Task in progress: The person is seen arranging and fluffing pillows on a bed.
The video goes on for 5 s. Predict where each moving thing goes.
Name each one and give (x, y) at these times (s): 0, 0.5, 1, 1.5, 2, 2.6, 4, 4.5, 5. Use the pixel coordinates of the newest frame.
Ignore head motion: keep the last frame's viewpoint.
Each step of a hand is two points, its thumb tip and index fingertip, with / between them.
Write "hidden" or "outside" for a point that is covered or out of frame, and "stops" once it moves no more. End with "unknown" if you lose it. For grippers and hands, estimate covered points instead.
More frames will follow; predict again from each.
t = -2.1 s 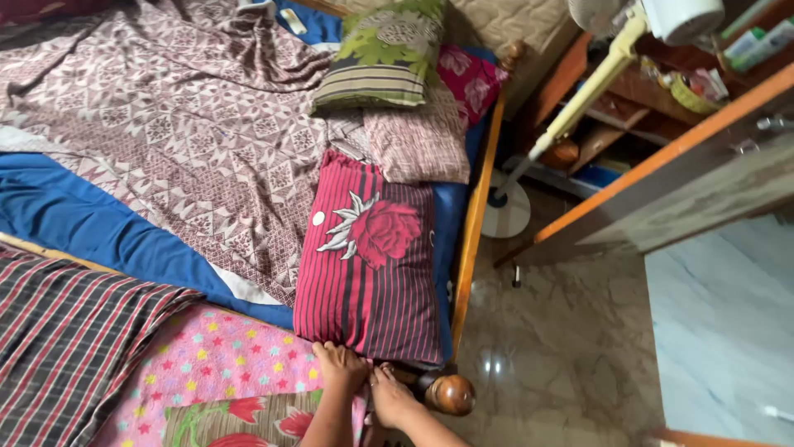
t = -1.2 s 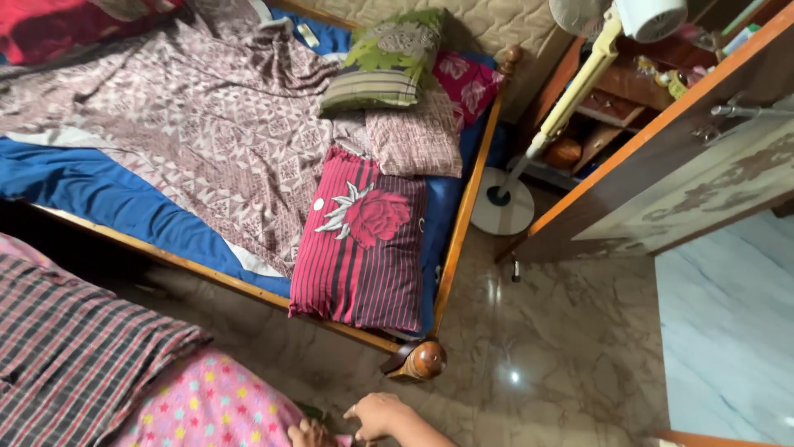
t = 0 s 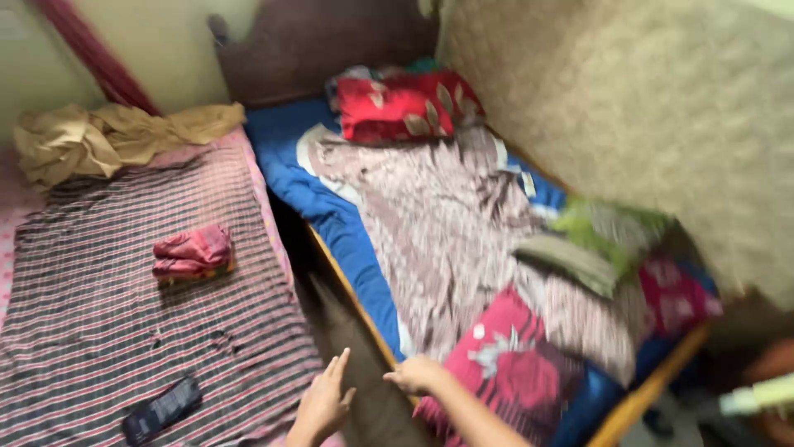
cot with pink star-print mattress: (143, 292) (143, 292) (143, 292) (143, 292) (143, 292) (143, 292) (134, 114) (129, 113) (125, 122)
left hand: (356, 383)/(346, 338) (363, 289)/(359, 265) (337, 244)/(331, 231) (280, 153)/(270, 139) (252, 120)/(244, 107) (209, 79)/(200, 65) (234, 132)/(220, 116) (219, 132)/(198, 119) (195, 164)/(168, 138)
right hand: (385, 372)/(402, 364) (389, 278)/(395, 267) (412, 267)/(413, 258) (336, 124)/(347, 112) (302, 115)/(310, 107) (235, 93)/(243, 83) (233, 150)/(249, 152) (228, 156)/(251, 148) (199, 165)/(202, 168)

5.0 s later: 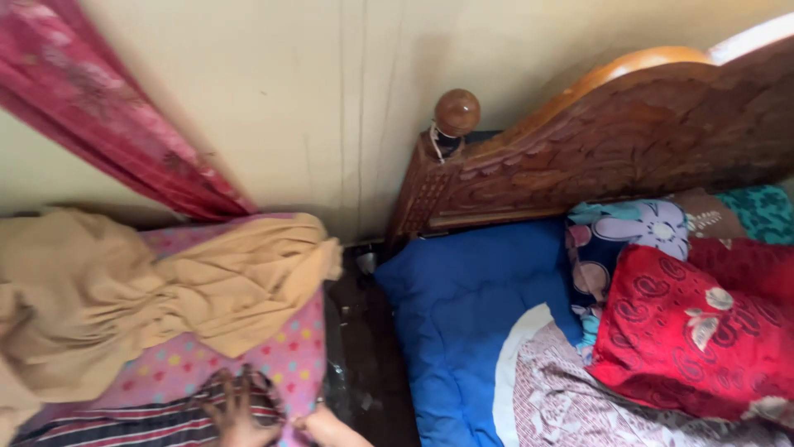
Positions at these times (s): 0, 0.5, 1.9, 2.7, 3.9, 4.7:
cot with pink star-print mattress: (161, 379) (190, 371) outside outside hidden hidden
left hand: (284, 423)/(248, 365) (267, 414)/(235, 350) outside outside outside outside
right hand: (292, 420)/(294, 393) outside/(364, 412) outside outside outside outside

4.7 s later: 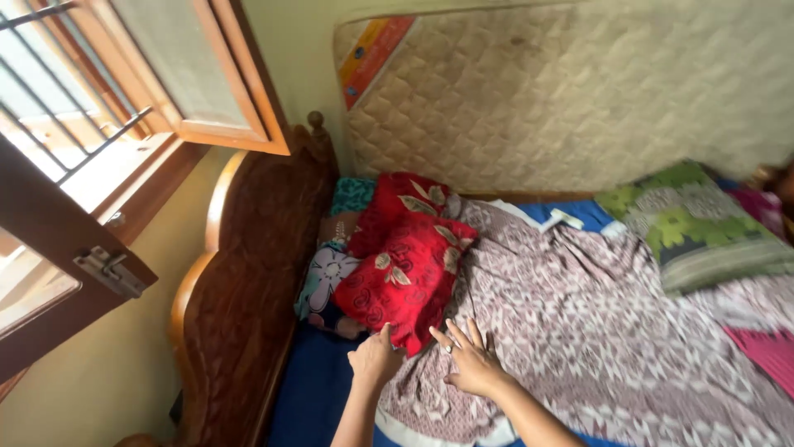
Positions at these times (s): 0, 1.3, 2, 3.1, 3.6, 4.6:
red leaf-print pillow: (403, 279) (470, 245) (513, 284) (513, 284) (513, 284) hidden
red leaf-print pillow: (403, 201) (403, 201) (403, 201) (403, 201) (403, 201) (554, 320)
navy pillow with large pastel flowers: (328, 283) (328, 283) (328, 283) (469, 334) (412, 321) (412, 321)
left hand: (402, 350)/(384, 321) (484, 262)/(488, 257) (369, 311)/(362, 319) (498, 395)/(499, 387) (388, 268)/(376, 261) (466, 324)/(471, 326)
right hand: (445, 380)/(431, 325) (491, 274)/(501, 267) (444, 343)/(453, 331) (446, 248)/(462, 223) (427, 325)/(423, 285) (393, 313)/(394, 295)

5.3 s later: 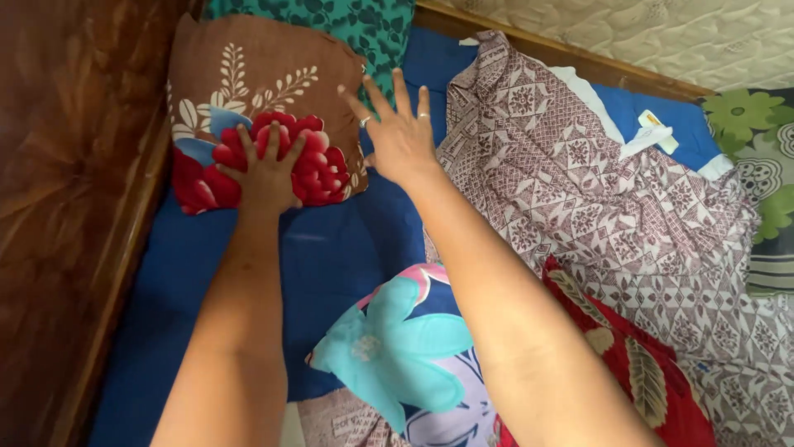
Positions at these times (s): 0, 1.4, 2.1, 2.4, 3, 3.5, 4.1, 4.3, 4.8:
brown pillow with red flower: (264, 114) (264, 114) (262, 114) (259, 107) (321, 307) outside hidden hidden outside
teal leaf-print pillow: (347, 25) (348, 46) (320, 8) (398, 69) (607, 246) hidden hidden hidden hidden
left hand: (301, 202)/(303, 130) (331, 213)/(310, 133) (328, 208)/(302, 128) (297, 168)/(294, 154) (298, 330)/(286, 267) outside unknown
right hand: (370, 164)/(344, 90) (373, 126)/(395, 111) (368, 145)/(374, 141) (356, 213)/(356, 210) (497, 323)/(486, 321) outside unknown

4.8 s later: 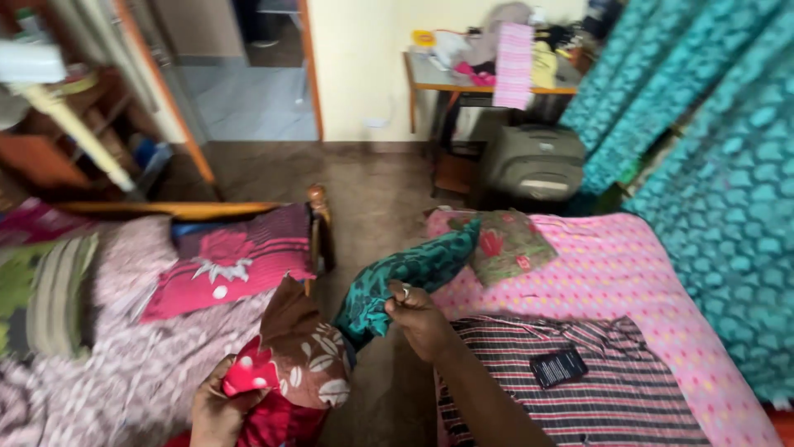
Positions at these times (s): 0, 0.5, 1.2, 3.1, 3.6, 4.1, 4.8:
brown pillow with red flower: (288, 366) (299, 307) (345, 221) (476, 211) (512, 214) (495, 250) (502, 232)
teal leaf-print pillow: (407, 276) (371, 225) (448, 176) (582, 165) (601, 175) (570, 221) (598, 186)
left hand: (268, 386)/(257, 358) (275, 314)/(267, 291) (417, 216)/(406, 172) (549, 180)/(553, 181) (607, 252)/(597, 247) (528, 297)/(544, 274) (504, 225)/(510, 207)
right hand: (388, 307)/(397, 306) (391, 237)/(386, 221) (445, 209)/(440, 203) unknown

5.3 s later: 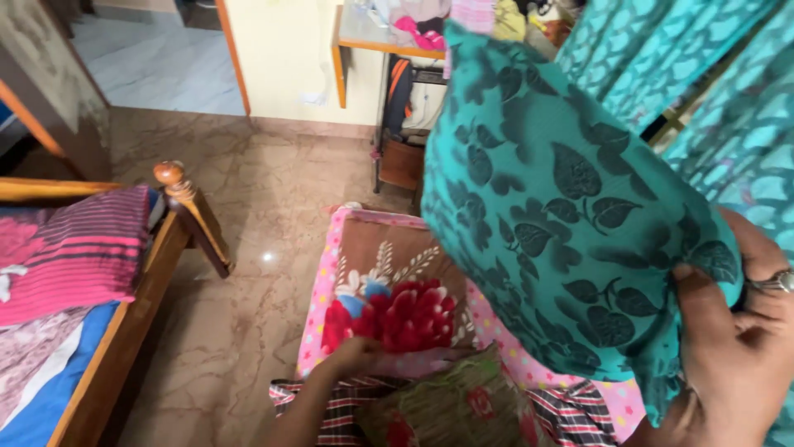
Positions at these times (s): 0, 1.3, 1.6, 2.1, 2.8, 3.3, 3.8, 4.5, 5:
brown pillow with red flower: (397, 288) (408, 249) stops
teal leaf-print pillow: (564, 217) (404, 335) (404, 338) (409, 307) (388, 289) (398, 325) (386, 350) (368, 292) (391, 308)
left hand: (370, 354)/(377, 333) (402, 370)/(408, 314) (401, 341)/(405, 311) (397, 303)/(412, 273) (379, 301)/(384, 256) (392, 356)/(399, 295) (390, 352)/(398, 316) (391, 277)/(403, 233) (401, 324)/(404, 302)
right hand: (676, 268)/(707, 225) (412, 369)/(416, 313) (402, 354)/(413, 301) (410, 327)/(410, 278) (404, 318)/(412, 262) (406, 367)/(410, 301) (388, 360)/(405, 311) (432, 300)/(454, 222) (407, 337)/(412, 284)

